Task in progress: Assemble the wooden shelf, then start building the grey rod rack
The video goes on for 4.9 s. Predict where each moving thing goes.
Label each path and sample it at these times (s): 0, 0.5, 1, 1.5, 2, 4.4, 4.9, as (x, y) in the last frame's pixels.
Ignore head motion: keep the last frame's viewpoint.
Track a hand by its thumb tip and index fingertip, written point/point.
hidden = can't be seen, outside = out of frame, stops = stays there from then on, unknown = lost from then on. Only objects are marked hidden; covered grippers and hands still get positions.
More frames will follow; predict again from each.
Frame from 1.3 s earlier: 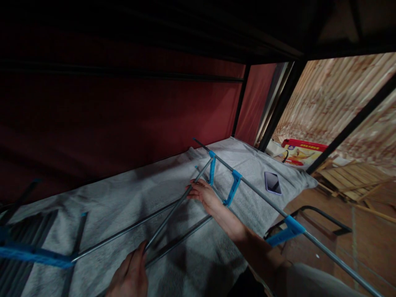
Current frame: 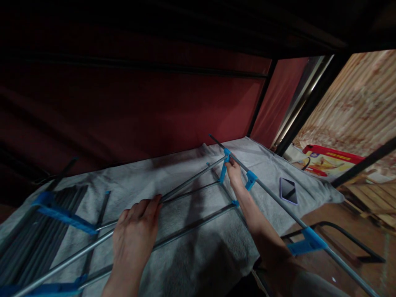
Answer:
grey metal rod: (155, 203) (146, 188) (148, 182) (150, 181) (146, 183) (160, 180) (163, 177)
left hand: (158, 208)/(159, 196) (153, 195)/(160, 182) (156, 186)/(159, 175) (155, 184)/(158, 175) (158, 185)/(159, 177) (47, 201)/(45, 206) (47, 198)/(53, 201)
right hand: (226, 164)/(222, 159) (226, 164)/(224, 155) (225, 162)/(223, 154) (225, 163)/(221, 156) (224, 164)/(221, 157) (72, 213)/(66, 212) (80, 206)/(71, 207)

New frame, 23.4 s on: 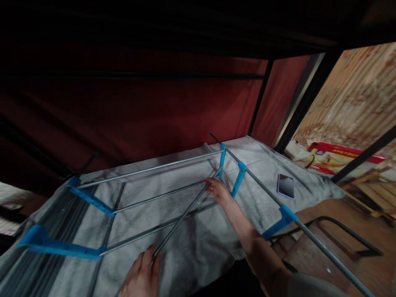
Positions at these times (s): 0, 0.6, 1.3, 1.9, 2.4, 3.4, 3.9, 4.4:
grey metal rod: (172, 230) (160, 204) (161, 185) (165, 180) (166, 179) (156, 177) (166, 177) (168, 179)
left hand: (156, 250)/(155, 242) (157, 209)/(156, 205) (149, 193)/(156, 186) (150, 188)/(156, 185) (158, 186)/(164, 179) (169, 177)/(170, 173) (167, 180)/(171, 175) (170, 184)/(173, 178)
right hand: (209, 180)/(207, 180) (204, 169)/(203, 171) (217, 173)/(217, 171) (219, 170)/(223, 163) unknown

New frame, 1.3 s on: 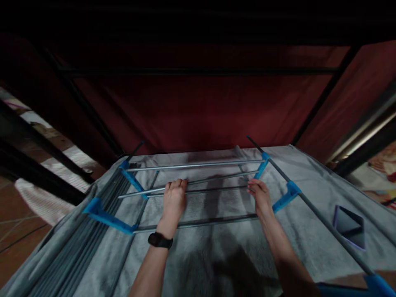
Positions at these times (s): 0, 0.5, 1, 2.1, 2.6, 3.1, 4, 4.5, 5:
grey metal rod: (192, 183) (196, 179) (196, 178) (187, 173) (197, 176) stops
grey rack frame with blue brackets: (204, 222) (204, 222) (204, 222) (204, 222) (204, 222) (204, 222) (190, 226) stops
left hand: (180, 189)/(186, 183) (181, 184)/(187, 181) (188, 183)/(194, 177) (200, 176)/(201, 172) (197, 179)/(202, 175) (199, 184)/(203, 178) (144, 194)/(137, 191) (141, 185)/(139, 182) (140, 184)/(137, 180)
right hand: (252, 184)/(252, 181) (254, 180)/(259, 172) unknown

